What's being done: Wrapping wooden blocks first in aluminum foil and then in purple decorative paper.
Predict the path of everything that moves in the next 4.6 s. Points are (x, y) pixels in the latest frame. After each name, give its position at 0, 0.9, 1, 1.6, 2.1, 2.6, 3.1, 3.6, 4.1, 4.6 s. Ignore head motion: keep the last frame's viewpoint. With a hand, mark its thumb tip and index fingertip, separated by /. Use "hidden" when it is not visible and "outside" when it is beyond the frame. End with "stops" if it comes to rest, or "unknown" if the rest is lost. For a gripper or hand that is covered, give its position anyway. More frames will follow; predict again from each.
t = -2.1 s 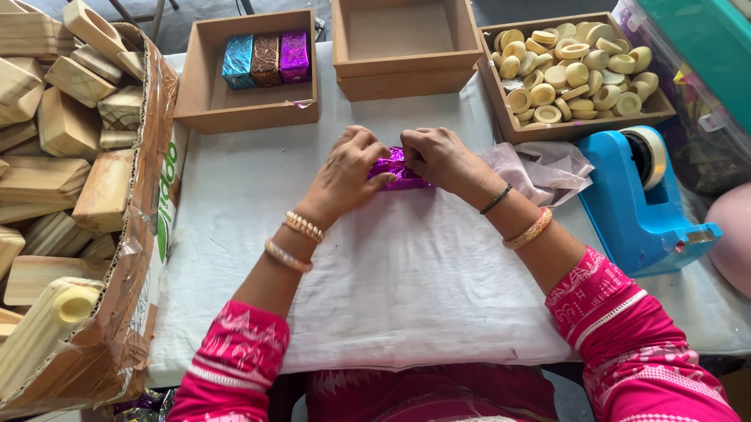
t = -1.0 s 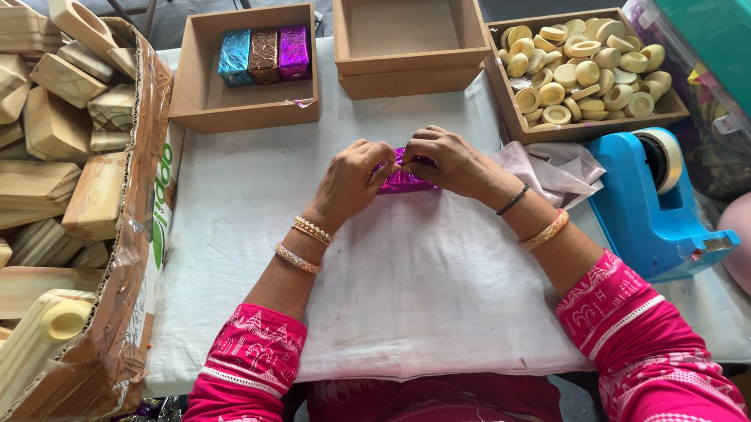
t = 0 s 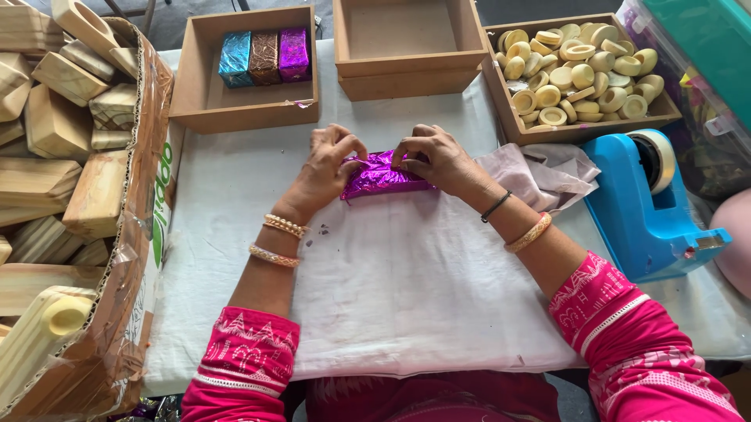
purple and silver foil wrapper: (386, 176) (409, 171) (408, 171) (407, 170) (404, 183) (406, 174) (400, 174) (406, 172) (399, 171) (390, 167)
left hand: (359, 165)/(363, 156) (392, 179)/(396, 170) (395, 180)/(396, 169) (404, 213)/(395, 189) (382, 198)/(392, 159) (385, 164)/(378, 161) (388, 155)/(377, 155) (391, 197)/(384, 197) (393, 162)/(366, 118) (379, 162)/(371, 149)
right hand: (400, 165)/(396, 160) (408, 162)/(405, 153) (413, 161)/(410, 153) (430, 150)/(416, 142) (425, 196)/(403, 149) (415, 188)/(399, 151) (407, 180)/(401, 156) (415, 148)/(410, 143) (407, 156)/(406, 151) (404, 189)/(391, 172)

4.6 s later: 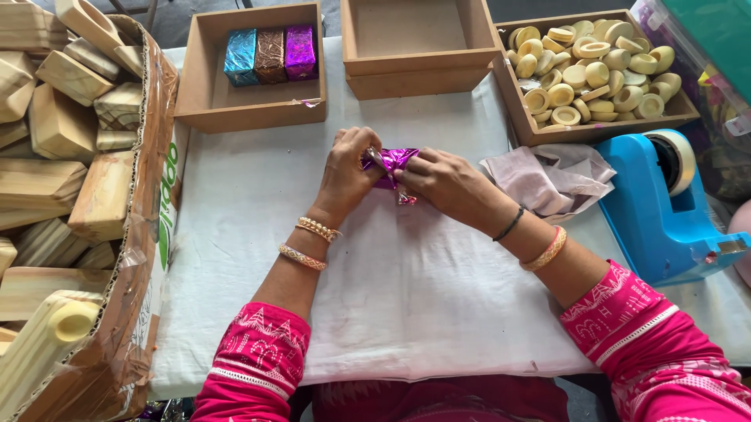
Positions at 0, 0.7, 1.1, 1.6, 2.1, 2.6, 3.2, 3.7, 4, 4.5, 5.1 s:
purple and silver foil wrapper: (393, 168) (385, 175) (390, 173) (402, 163) (395, 172) (395, 160) (397, 161) (398, 160) (395, 147) (396, 169) (400, 168)
rectangular wooden block: hidden hidden hidden (398, 175) (393, 178) (395, 177) (401, 155) (400, 156) (397, 160) (397, 160) (399, 179)
left hand: (382, 162)/(375, 149) (360, 203)/(369, 184) (369, 204)/(372, 156) (386, 209)/(374, 167) (371, 166)/(378, 152) (366, 162)/(361, 131) (391, 180)/(360, 128) (386, 176)/(363, 126) (363, 138)/(345, 115) (357, 155)/(361, 153) (374, 165)/(370, 159)
right hand: (408, 190)/(395, 173) (409, 197)/(405, 183) (418, 192)/(412, 173) (435, 128)/(437, 129) (431, 126)/(436, 111) (435, 133)/(441, 121) (424, 179)/(420, 137) (423, 180)/(407, 133) (434, 123)/(441, 107) (426, 141)/(430, 133) (433, 177)/(432, 168)

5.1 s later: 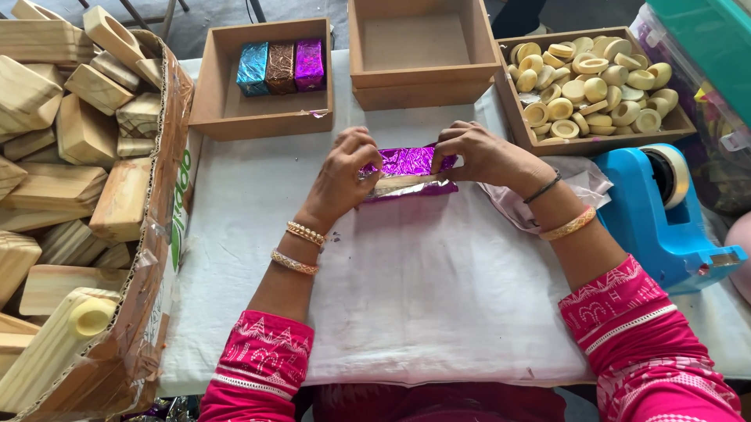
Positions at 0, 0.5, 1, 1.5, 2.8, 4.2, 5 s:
purple and silver foil wrapper: (406, 171) (408, 177) (408, 179) (405, 174) (400, 166) (414, 174) (420, 178)
left hand: (381, 168)/(377, 163) (385, 191)/(394, 181) (390, 179)/(401, 172) (388, 184)/(404, 172) (372, 147)/(362, 154) (404, 195)/(392, 155) (404, 196)/(395, 180)
right hand: (438, 180)/(437, 172) (424, 177)/(426, 160) (431, 178)/(422, 152) (429, 211)/(413, 188) (417, 152)/(428, 146) (429, 180)/(423, 154) (434, 178)/(425, 167)

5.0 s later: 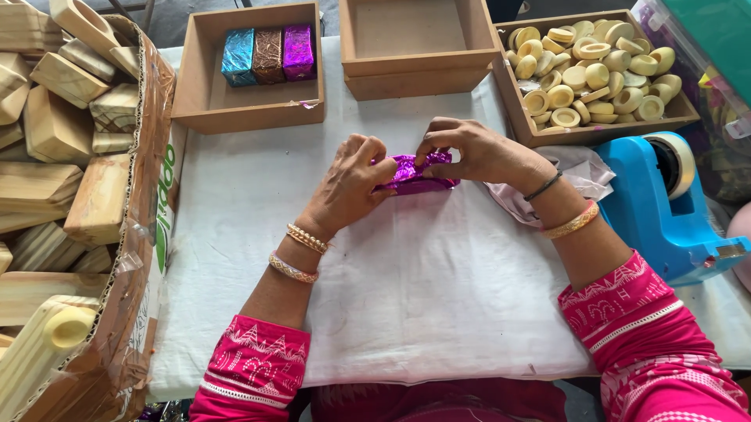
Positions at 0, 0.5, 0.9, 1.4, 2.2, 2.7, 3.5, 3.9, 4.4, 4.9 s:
rectangular wooden block: hidden hidden hidden (402, 187) (400, 170) (398, 164) (403, 157) (397, 171) (404, 168) (411, 166)
left hand: (397, 191)/(387, 174) (387, 187)/(389, 159) (381, 192)/(397, 155) (391, 182)/(397, 141) (393, 154)/(390, 149) (392, 145)/(385, 144) (407, 171)/(386, 118) (409, 166)/(384, 136) (403, 165)/(390, 148) (394, 162)/(394, 153)
right hand: (428, 172)/(418, 161) (425, 175)/(417, 156) (428, 188)/(408, 150) (423, 187)/(403, 141) (422, 167)/(410, 144) (406, 156)/(415, 149) (414, 133)/(415, 128) (412, 162)/(406, 149) (417, 165)/(405, 151) (430, 164)/(410, 144)

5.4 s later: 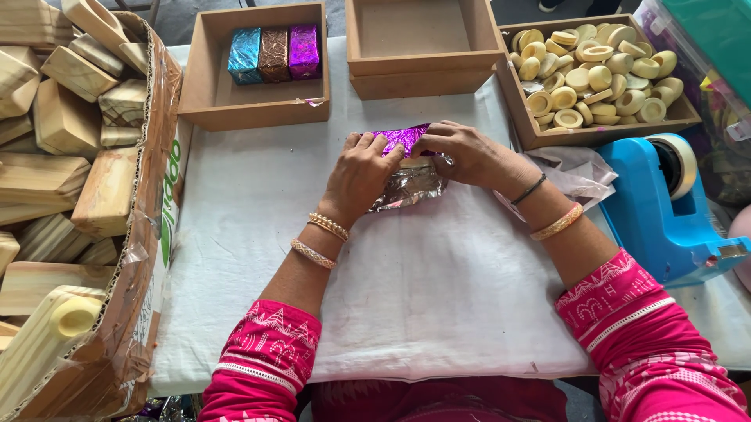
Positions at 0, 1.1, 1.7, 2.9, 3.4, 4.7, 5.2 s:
left hand: (394, 159)/(398, 147) (404, 161)/(393, 153) (392, 163)/(393, 152) (402, 158)/(400, 124) (405, 159)/(403, 141) (384, 137)/(371, 138) (382, 138)/(364, 139)
right hand: (426, 169)/(411, 148) (423, 167)/(411, 156) (425, 147)/(423, 131) (408, 163)/(399, 140) (416, 208)/(399, 164) (411, 138)/(424, 131) (409, 135)/(424, 129)

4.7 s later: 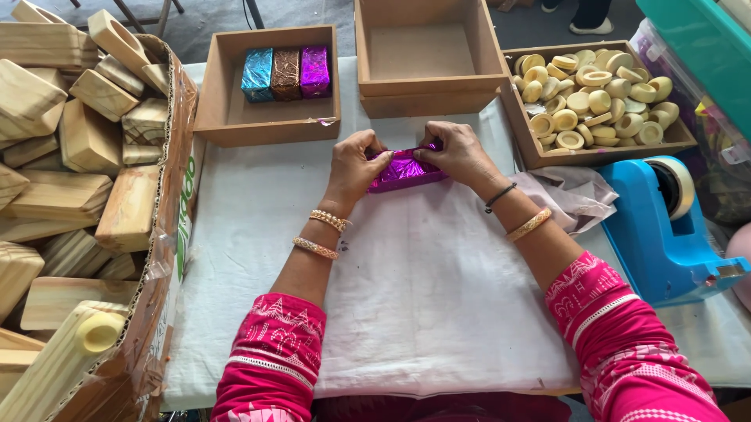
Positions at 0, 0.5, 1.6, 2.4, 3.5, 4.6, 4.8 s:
piece of clear tape: hidden hidden hidden hidden (705, 279) (404, 150) (405, 149)
left hand: (391, 153)/(378, 154) (389, 154)/(371, 155) (411, 171)/(407, 154) (399, 168)/(397, 149) (403, 170)/(400, 151) (407, 178)/(400, 160) (408, 179)/(400, 159)
right hand: (417, 154)/(430, 147) (415, 151)/(430, 145) (444, 168)/(451, 150) (740, 245)/(735, 238) (715, 280)/(723, 290) (407, 152)/(415, 150) (407, 153)/(411, 149)

